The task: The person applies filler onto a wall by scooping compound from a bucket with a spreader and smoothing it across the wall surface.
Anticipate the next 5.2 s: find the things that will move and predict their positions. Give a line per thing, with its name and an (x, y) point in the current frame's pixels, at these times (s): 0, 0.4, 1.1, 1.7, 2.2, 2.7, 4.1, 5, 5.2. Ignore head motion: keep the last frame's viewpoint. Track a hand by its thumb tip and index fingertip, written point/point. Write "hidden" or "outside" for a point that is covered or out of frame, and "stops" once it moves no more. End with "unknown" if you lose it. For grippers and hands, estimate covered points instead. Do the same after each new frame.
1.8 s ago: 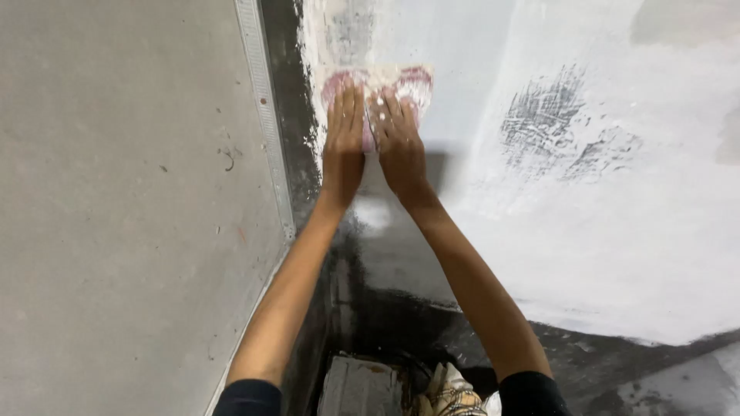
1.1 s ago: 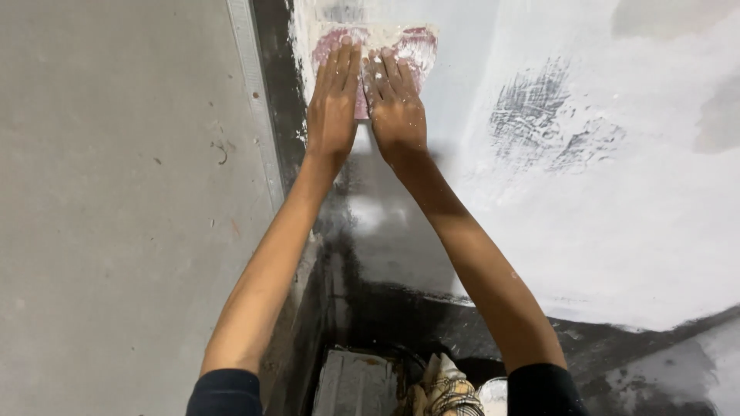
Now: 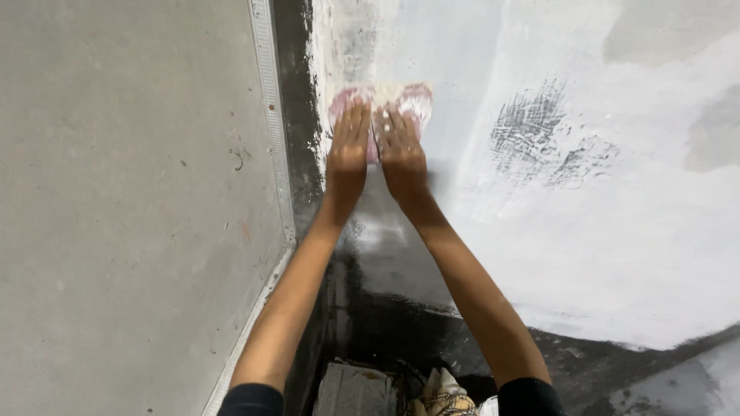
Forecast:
pink plastic filler spreader: (378, 112) (390, 256) (403, 344) outside outside outside outside outside outside
left hand: (351, 135)/(365, 103) (376, 274)/(380, 247) (387, 366)/(396, 335) outside outside outside outside outside outside
right hand: (388, 139)/(377, 116) (394, 276)/(389, 260) (410, 371)/(405, 344) outside outside outside outside outside outside

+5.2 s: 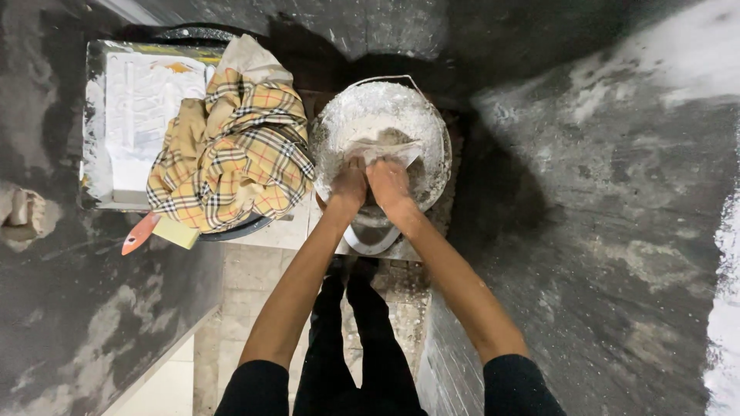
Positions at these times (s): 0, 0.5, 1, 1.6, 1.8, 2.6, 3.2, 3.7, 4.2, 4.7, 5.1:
pink plastic filler spreader: (383, 156) (393, 163) (387, 172) (392, 177) (388, 170) (385, 169) (389, 176) (396, 175) (391, 183) (398, 174) (394, 180)
left hand: (358, 178)/(359, 157) (358, 185)/(353, 151) (355, 192)/(341, 146) (360, 196)/(347, 147) (355, 197)/(344, 148) stops
right hand: (371, 168)/(377, 175) (375, 172)/(378, 163) (381, 183)/(381, 184) (386, 193)/(387, 195) (383, 185)/(384, 188) (381, 194)/(381, 194) (378, 190)/(377, 194) (376, 191)/(378, 195) (370, 196)/(374, 198) (370, 177)/(375, 183) (374, 192)/(375, 194)

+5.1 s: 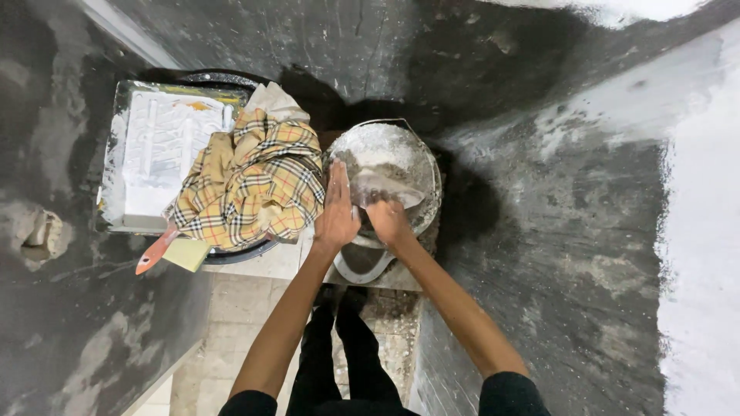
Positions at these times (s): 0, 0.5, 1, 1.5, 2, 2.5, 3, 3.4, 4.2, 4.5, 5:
pink plastic filler spreader: (386, 194) (382, 194) (382, 199) (400, 149) (424, 91) (348, 78) outside outside outside outside hidden
left hand: (351, 208)/(337, 161) (352, 203)/(340, 157) (352, 200)/(361, 169) (368, 171)/(376, 141) (386, 119)/(399, 76) (323, 108)/(319, 65) (251, 18)/outside outside outside outside unknown
right hand: (368, 206)/(369, 208) (369, 197)/(369, 194) (384, 208)/(376, 195) (406, 182)/(398, 157) (431, 131)/(429, 94) (358, 122)/(357, 83) (291, 28)/outside outside outside outside unknown

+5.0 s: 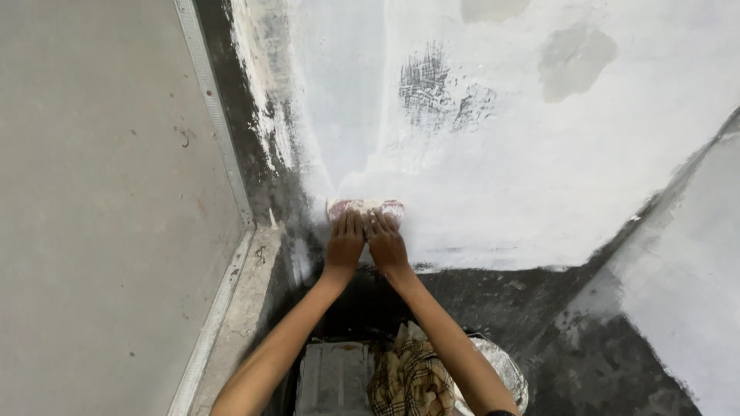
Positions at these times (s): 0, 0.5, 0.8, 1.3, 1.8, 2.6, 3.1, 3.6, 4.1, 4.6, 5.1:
pink plastic filler spreader: (365, 215) (350, 189) (341, 156) (312, 81) (299, 53) (297, 32) (295, 40) (288, 4) outside (285, 45) (283, 61)
left hand: (356, 233)/(355, 211) (338, 205)/(339, 183) (323, 170)/(330, 153) (284, 117)/(299, 80) (273, 96)/(286, 54) (264, 76)/(283, 33) (260, 75)/(278, 39) (261, 47)/(268, 4) (251, 29)/outside (262, 73)/(264, 41) (271, 86)/(262, 53)
right hand: (372, 233)/(366, 213) (360, 208)/(351, 190) (351, 179)/(343, 159) (324, 114)/(310, 89) (305, 86)/(294, 61) (305, 64)/(292, 39) (303, 75)/(289, 48) (297, 40)/(276, 7) (286, 23)/outside (293, 73)/(277, 53) (288, 86)/(274, 65)

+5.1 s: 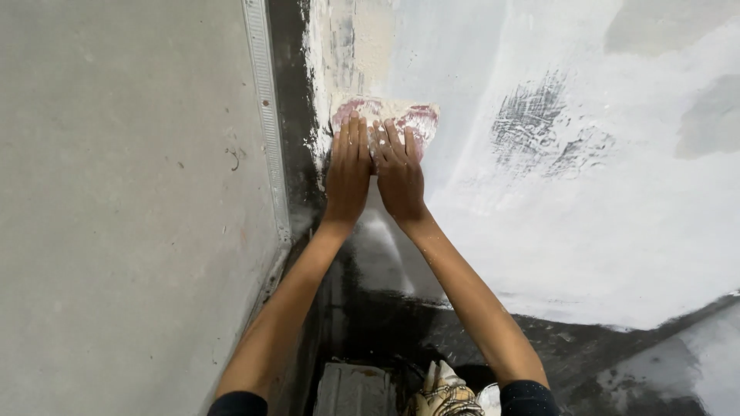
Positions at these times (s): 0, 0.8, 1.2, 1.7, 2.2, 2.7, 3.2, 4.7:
pink plastic filler spreader: (383, 126) (384, 122) (389, 75) (390, 100) (398, 65) (391, 75) (389, 113) (365, 36)
left hand: (362, 152)/(361, 117) (356, 128)/(365, 99) (340, 119)/(365, 72) (365, 123)/(367, 93) (353, 105)/(374, 62) (357, 102)/(368, 67) (359, 139)/(362, 102) (326, 71)/(338, 25)
right hand: (383, 154)/(372, 130) (381, 150)/(373, 133) (390, 117)/(377, 86) (384, 129)/(378, 109) (401, 111)/(387, 79) (395, 104)/(380, 83) (392, 145)/(377, 119) (373, 75)/(352, 37)

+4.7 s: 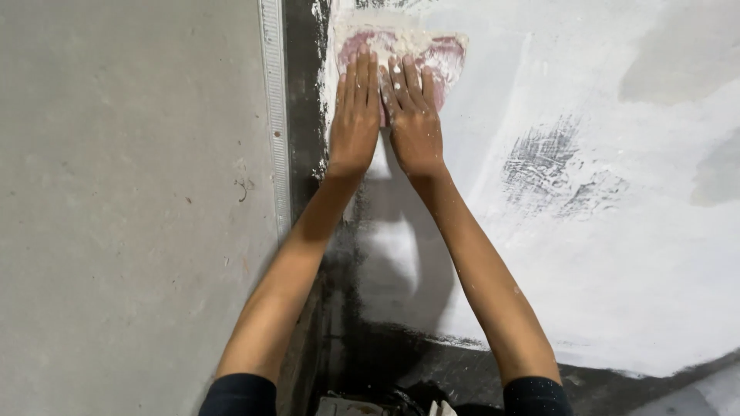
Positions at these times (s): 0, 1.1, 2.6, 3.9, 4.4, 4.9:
pink plastic filler spreader: (398, 68) (384, 93) (398, 40) (418, 132) (413, 97) (409, 139)
left hand: (352, 102)/(369, 57) (335, 128)/(361, 85) (345, 76)/(371, 24) (382, 149)/(399, 118) (374, 121)/(394, 73) (372, 161)/(389, 126)
right hand: (403, 109)/(384, 70) (403, 130)/(384, 99) (432, 81)/(398, 41) (428, 167)/(416, 136) (425, 133)/(412, 97) (421, 170)/(409, 142)

